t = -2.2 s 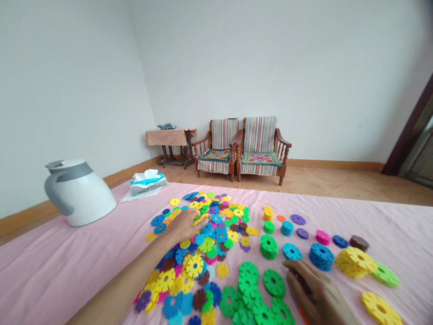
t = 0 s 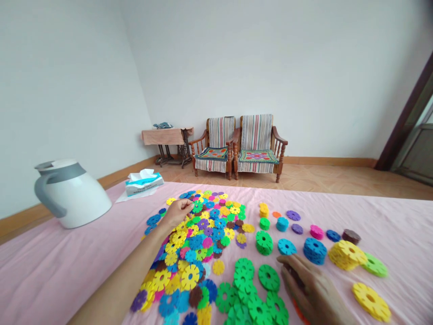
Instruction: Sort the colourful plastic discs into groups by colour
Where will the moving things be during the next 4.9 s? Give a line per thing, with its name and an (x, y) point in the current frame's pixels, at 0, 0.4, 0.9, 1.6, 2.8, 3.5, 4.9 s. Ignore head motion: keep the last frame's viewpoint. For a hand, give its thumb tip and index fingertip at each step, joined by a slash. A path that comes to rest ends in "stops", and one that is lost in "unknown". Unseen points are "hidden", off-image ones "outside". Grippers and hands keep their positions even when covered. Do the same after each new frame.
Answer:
green plastic disc: (197, 208) (199, 212) (267, 318) (261, 296) stops
left hand: (198, 205)/(194, 209) (210, 213)/(206, 217) (265, 312)/(275, 311) (241, 242)/(244, 239) (194, 210)/(192, 207) (220, 228)/(222, 224) (193, 235)/(196, 219)

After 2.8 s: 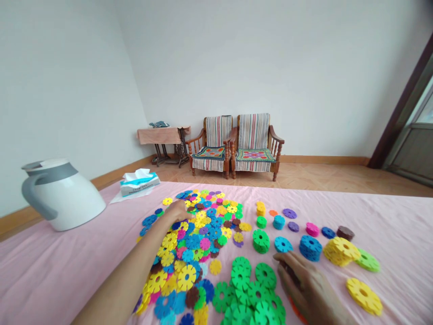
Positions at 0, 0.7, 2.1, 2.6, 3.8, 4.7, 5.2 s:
pile of mixed-colour plastic discs: (189, 244) (189, 244) (186, 243) (186, 244) (180, 241) (178, 239) (176, 242)
left hand: (191, 210)/(189, 207) (217, 227)/(219, 223) (190, 234)/(193, 218) (195, 224)/(198, 210) (228, 238)/(226, 220) (240, 229)/(237, 214) (235, 248)/(240, 230)

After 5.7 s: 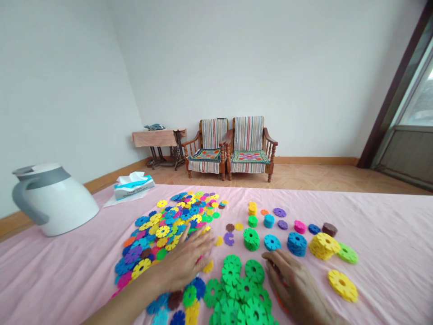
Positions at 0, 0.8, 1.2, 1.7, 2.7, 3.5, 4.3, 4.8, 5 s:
left hand: (209, 258)/(218, 240) (193, 324)/(214, 263) (200, 266)/(212, 243) (220, 270)/(228, 268) (219, 280)/(241, 254) (223, 272)/(243, 268) (226, 275)/(243, 268) (234, 274)/(242, 261) (233, 275)/(241, 259)
right hand: (269, 264)/(261, 261) (269, 266)/(262, 262) (269, 267)/(261, 261) (270, 265)/(262, 263) (269, 270)/(257, 261) (271, 287)/(242, 257) (268, 287)/(246, 257) (263, 277)/(256, 251) (268, 266)/(263, 248)

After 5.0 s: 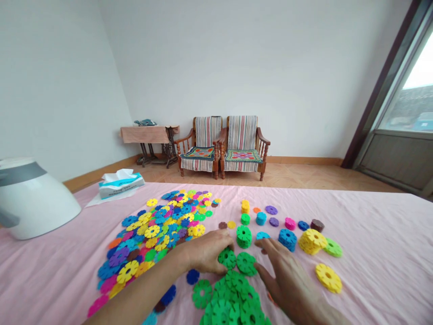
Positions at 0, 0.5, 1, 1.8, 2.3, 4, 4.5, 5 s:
small stack of green discs: (227, 258) (225, 255) (249, 260) (248, 259) stops
small green plastic disc: hidden hidden hidden hidden hidden hidden (257, 297) (243, 218)
left hand: (226, 274)/(234, 257) (225, 273)/(229, 252) (252, 283)/(253, 259) (243, 269)/(247, 258) (241, 267)/(244, 254) (205, 255)/(209, 254) stops
right hand: (260, 263)/(256, 245) (277, 252)/(272, 243) (275, 255)/(269, 247) (266, 276)/(254, 263) (262, 272)/(252, 264) (273, 317)/(263, 307) (266, 307)/(257, 290) (244, 236)/(240, 226)

